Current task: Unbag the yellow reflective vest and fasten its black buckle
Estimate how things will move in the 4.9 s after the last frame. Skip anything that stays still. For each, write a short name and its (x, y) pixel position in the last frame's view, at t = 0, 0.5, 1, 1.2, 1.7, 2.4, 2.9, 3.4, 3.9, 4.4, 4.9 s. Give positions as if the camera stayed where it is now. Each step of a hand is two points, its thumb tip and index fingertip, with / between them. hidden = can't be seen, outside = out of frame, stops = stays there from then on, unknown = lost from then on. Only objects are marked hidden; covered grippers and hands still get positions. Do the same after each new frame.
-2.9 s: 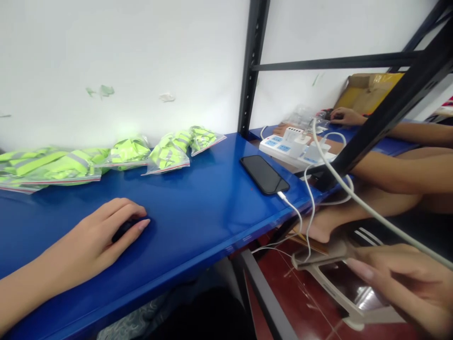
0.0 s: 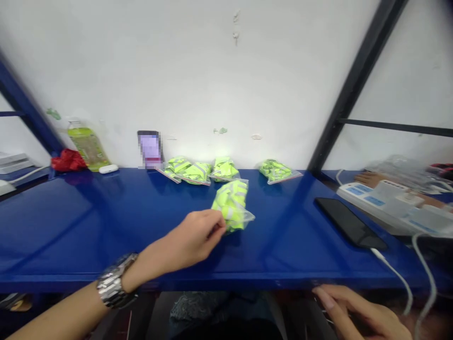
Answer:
yellow reflective vest with black buckle: (231, 204) (232, 212) (233, 220) (236, 219) (243, 212) (251, 215) (245, 212) (238, 214) (269, 208) (277, 211) (273, 214)
clear plastic zip bag: (233, 206) (234, 215) (236, 226) (239, 224) (248, 225) (258, 222) (253, 218) (245, 219) (206, 202) (184, 202) (172, 216)

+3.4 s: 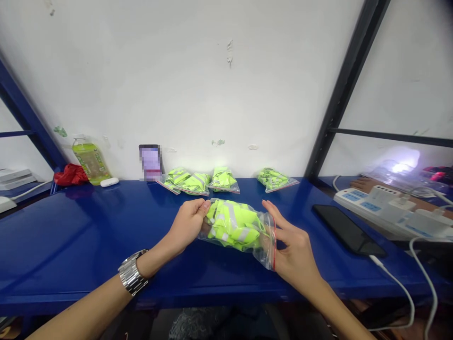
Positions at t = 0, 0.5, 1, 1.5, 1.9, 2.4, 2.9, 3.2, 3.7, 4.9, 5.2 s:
yellow reflective vest with black buckle: (235, 224) (266, 217) (273, 220) (263, 225) (274, 206) (267, 220) (257, 227) (249, 235) (240, 226) (244, 139) (247, 111)
clear plastic zip bag: (239, 229) (204, 213) (183, 213) (186, 221) (178, 216) (170, 210) (161, 209) stops
left hand: (213, 202)/(204, 217) (181, 194)/(177, 206) (153, 200)/(150, 204) (177, 224)/(185, 210) (183, 234)/(198, 226) (184, 228)/(193, 221) (192, 227)/(197, 216) (230, 236)/(227, 197) (225, 210)/(224, 208) (221, 54)/(215, 47) (214, 62)/(205, 48)
right hand: (261, 236)/(252, 228) (301, 219)/(299, 216) (293, 197)/(290, 188) (255, 258)/(251, 225) (269, 221)/(262, 203) (278, 221)/(275, 193) (271, 221)/(263, 217) (277, 225)/(265, 234) (275, 225)/(273, 209) (216, 277)/(207, 229) (248, 172)/(247, 155)

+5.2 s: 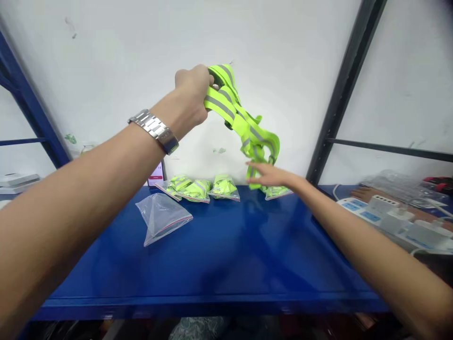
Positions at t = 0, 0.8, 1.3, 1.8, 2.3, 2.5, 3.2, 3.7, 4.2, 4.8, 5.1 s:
yellow reflective vest with black buckle: (244, 125) (244, 213) (246, 203) (247, 203) (246, 204) stops
left hand: (215, 83)/(207, 72) (235, 236)/(229, 251) (211, 219)/(212, 211) (235, 234)/(240, 224) (234, 239)/(238, 227) (234, 240)/(237, 229) (232, 242)/(234, 214) (233, 241)/(237, 217) (233, 242)/(238, 221) (233, 243)/(238, 215) (232, 240)/(237, 215)
right hand: (246, 181)/(245, 164) (254, 208)/(250, 206) (243, 238)/(238, 215) (244, 237)/(241, 215) (243, 241)/(239, 221) (242, 241)/(238, 223) (248, 237)/(246, 219) (247, 240)/(242, 226) (247, 238)/(243, 230) (248, 240)/(245, 230) (251, 241)/(244, 218)

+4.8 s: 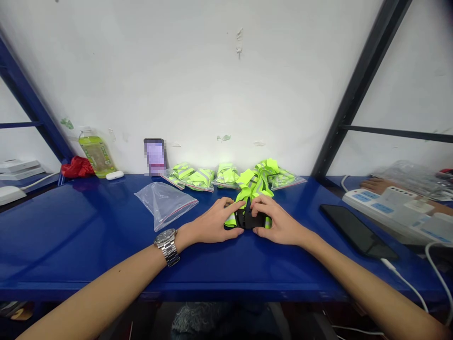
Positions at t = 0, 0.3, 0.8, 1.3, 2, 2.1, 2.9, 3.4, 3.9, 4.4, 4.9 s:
yellow reflective vest with black buckle: (255, 194) (255, 195) (254, 194) (255, 194) (254, 192) (254, 193) (254, 195) (254, 196) (259, 184) (253, 193) (255, 196)
left hand: (242, 232)/(247, 204) (240, 229)/(246, 204) (240, 231)/(246, 207) (238, 232)/(242, 206) (232, 223)/(235, 196) (234, 225)/(237, 196) (238, 230)/(241, 201) (244, 231)/(246, 197) (244, 195)/(259, 211) (248, 199)/(246, 194) (242, 208)/(242, 215)
right hand: (257, 229)/(255, 220) (260, 231)/(252, 207) (258, 230)/(249, 203) (260, 230)/(254, 204) (269, 223)/(264, 196) (266, 225)/(262, 198) (263, 228)/(255, 202) (259, 228)/(254, 204) (266, 206)/(270, 189) (258, 230)/(250, 207) (256, 236)/(247, 213)

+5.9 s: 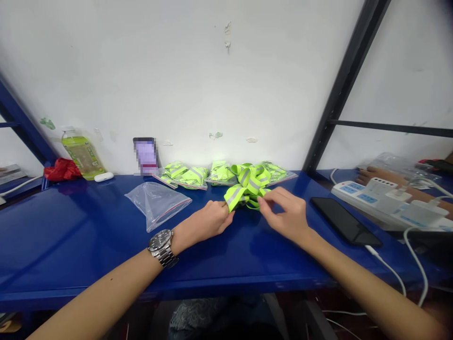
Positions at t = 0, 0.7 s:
left hand: (233, 214)/(227, 217) (239, 228)/(232, 226)
right hand: (259, 200)/(259, 207) (252, 206)/(253, 190)

